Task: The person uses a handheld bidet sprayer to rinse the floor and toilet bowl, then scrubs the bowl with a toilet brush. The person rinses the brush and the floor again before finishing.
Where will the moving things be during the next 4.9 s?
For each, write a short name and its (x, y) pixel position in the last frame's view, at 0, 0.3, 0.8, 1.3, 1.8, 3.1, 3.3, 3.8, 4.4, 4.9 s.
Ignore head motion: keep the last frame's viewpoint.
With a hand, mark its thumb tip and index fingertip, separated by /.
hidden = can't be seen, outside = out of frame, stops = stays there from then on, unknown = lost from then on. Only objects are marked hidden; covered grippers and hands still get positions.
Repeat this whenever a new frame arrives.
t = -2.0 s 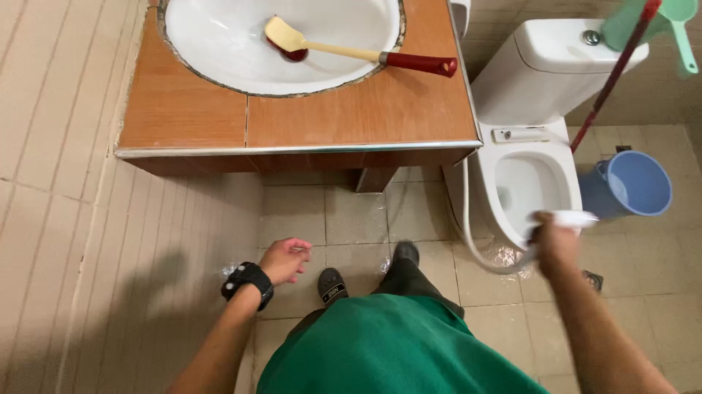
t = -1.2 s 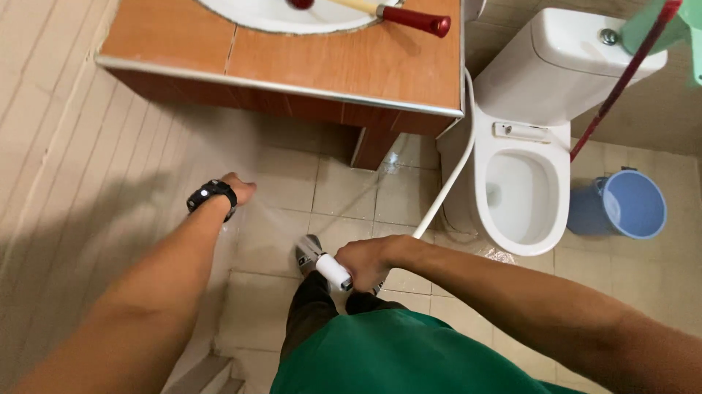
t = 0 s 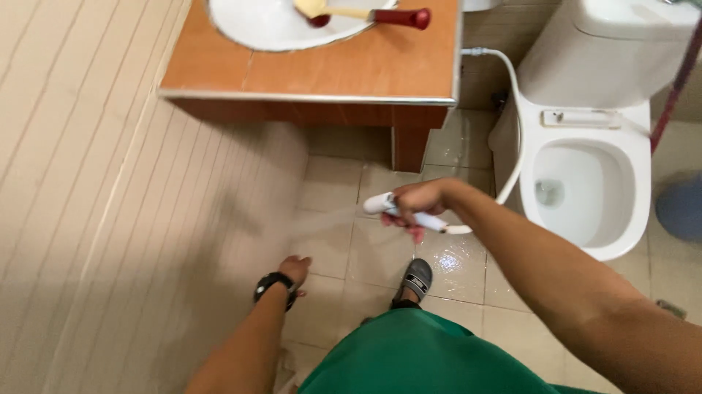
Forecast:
white handheld bidet sprayer: (401, 211) (494, 238) (520, 239) (494, 229) (422, 306) (397, 307) (404, 308) (410, 304) (383, 294) (452, 312)
left hand: (317, 259)/(298, 260) (344, 234)/(335, 230) (344, 231)/(339, 225) (400, 216)/(398, 205) (428, 286)/(450, 298) (383, 276)/(395, 283) (391, 276)/(399, 283) (393, 285)/(403, 285) (369, 263)/(372, 258) (419, 279)/(422, 283)
right hand: (413, 226)/(388, 226) (496, 251)/(479, 242) (516, 248)/(503, 242) (484, 229)/(480, 223) (433, 312)/(430, 316) (412, 307)/(403, 300) (428, 300)/(410, 299) (433, 306)/(418, 296) (393, 302)/(385, 298) (469, 290)/(457, 297)

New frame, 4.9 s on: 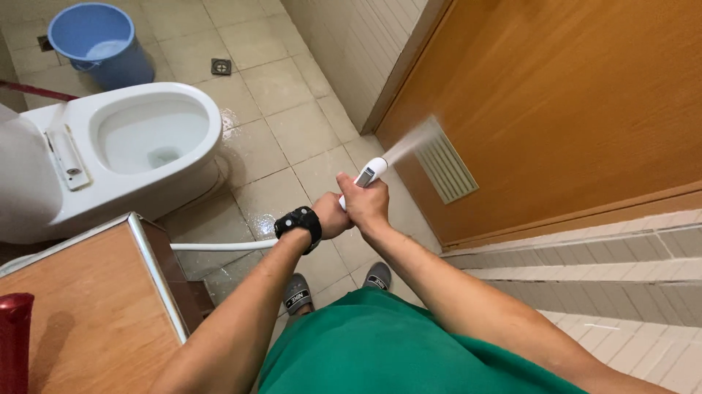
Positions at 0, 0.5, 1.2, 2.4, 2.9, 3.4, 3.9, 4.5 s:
white handheld bidet sprayer: (361, 184) (345, 184) (355, 200) (334, 195) (336, 203) (371, 251) (352, 232) (338, 220)
left hand: (353, 221)/(352, 219) (344, 211)/(331, 214) (349, 228)/(336, 226) (334, 231)/(328, 231) (324, 231)/(314, 231) (362, 289)/(347, 287) (344, 273)/(334, 268) (335, 263)/(331, 263)
right hand: (340, 180)/(348, 187) (322, 185)/(331, 187) (332, 199)/(340, 200) (315, 200)/(320, 202) (320, 200)/(323, 205) (364, 244)/(362, 250) (343, 226)/(342, 230) (327, 217)/(327, 225)

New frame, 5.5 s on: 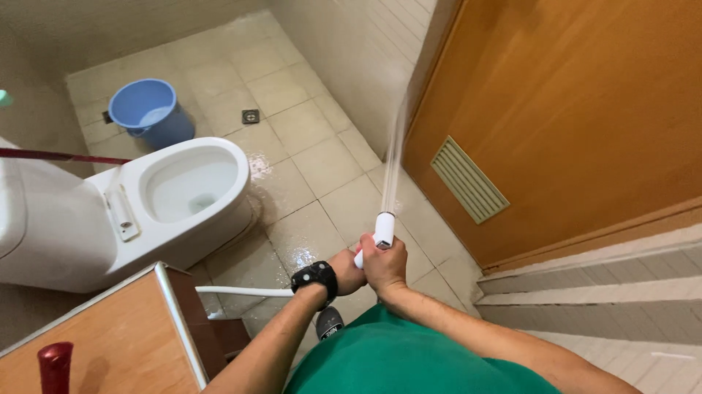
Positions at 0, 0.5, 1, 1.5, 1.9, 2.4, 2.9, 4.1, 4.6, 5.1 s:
white handheld bidet sprayer: (377, 239) (364, 225) (365, 196) (333, 196) (348, 179) (356, 176) (325, 181) (313, 101) (322, 92) (308, 175)
left hand: (371, 272)/(370, 274) (364, 264)/(361, 271) (371, 239)/(370, 240) (363, 226)/(346, 218) (358, 220)/(350, 216) (327, 303)/(310, 292) (311, 367)/(317, 370) (349, 297)/(347, 297) (379, 309)/(376, 306) (381, 295)/(378, 292)
right hand: (363, 239)/(358, 246) (349, 229)/(348, 236) (353, 202)/(354, 209) (328, 202)/(334, 208) (342, 181)/(345, 188) (344, 183)/(351, 189) (315, 193)/(321, 194) (309, 112)/(313, 113) (311, 98)/(312, 103) (320, 182)/(319, 172)

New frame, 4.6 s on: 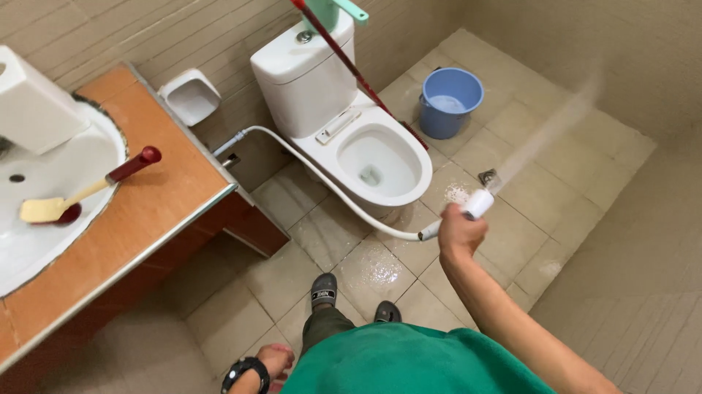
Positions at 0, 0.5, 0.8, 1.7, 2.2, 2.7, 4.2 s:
white handheld bidet sprayer: (462, 216) (362, 240) (348, 233) (366, 232) (367, 231) (358, 230) (360, 222)
left hand: (292, 358)/(294, 353) (295, 356)/(300, 352) outside outside/(284, 392) outside/(280, 390) (280, 376)/(285, 370) (280, 370)/(282, 364)
right hand: (448, 207)/(444, 211) (361, 254)/(369, 249) (343, 249)/(350, 247) (361, 247)/(363, 245) (358, 246)/(359, 245) (353, 247)/(353, 241) (348, 229)/(352, 229)

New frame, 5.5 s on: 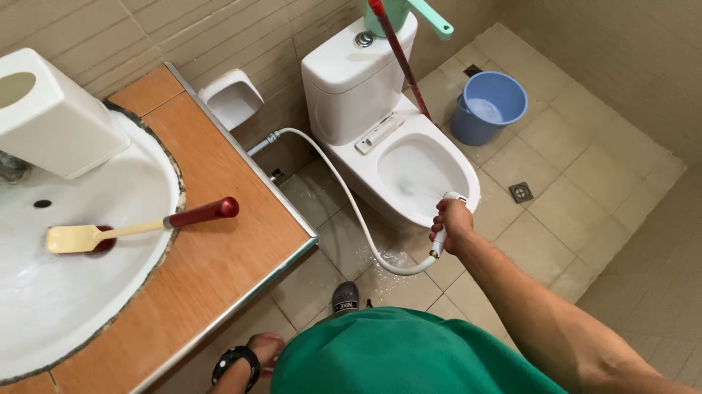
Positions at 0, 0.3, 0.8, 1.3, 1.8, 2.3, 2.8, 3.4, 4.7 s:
white handheld bidet sprayer: (446, 221) (448, 221) (450, 221) (446, 226) (443, 235) (446, 239) (449, 240) (462, 216) (473, 179)
left hand: (281, 346)/(287, 340) (281, 323)/(284, 318) (274, 339)/(278, 336) (271, 352)/(274, 347) (272, 351)/(275, 348) (273, 348)/(275, 347) (277, 346)/(278, 345) (280, 358)/(280, 356) (357, 270)/(355, 270)
right hand: (441, 212)/(445, 211) (441, 211)/(444, 209) (443, 212)/(448, 210) (439, 219)/(444, 217) (437, 228)/(442, 225) (440, 231)/(444, 228) (442, 231)/(445, 229) (451, 209)/(451, 207) (460, 178)/(463, 177)

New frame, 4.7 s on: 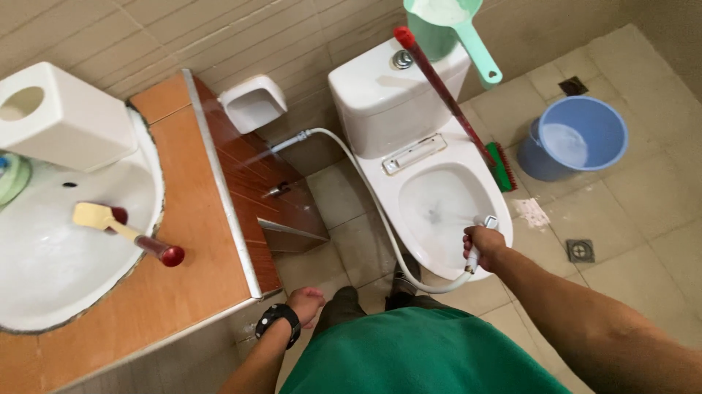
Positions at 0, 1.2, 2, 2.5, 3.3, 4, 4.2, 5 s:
white handheld bidet sprayer: (480, 240) (461, 231) (470, 239) (453, 299) outside outside outside outside
left hand: (323, 300)/(324, 297) (307, 335)/(309, 330) (345, 294)/(344, 287) (518, 260)/(518, 258) (417, 369)/(420, 365) outside outside (436, 392)/(444, 385)
right hand: (466, 233)/(470, 233) (444, 220)/(449, 223) (459, 224)/(459, 234) (440, 275)/(435, 292) outside outside outside outside

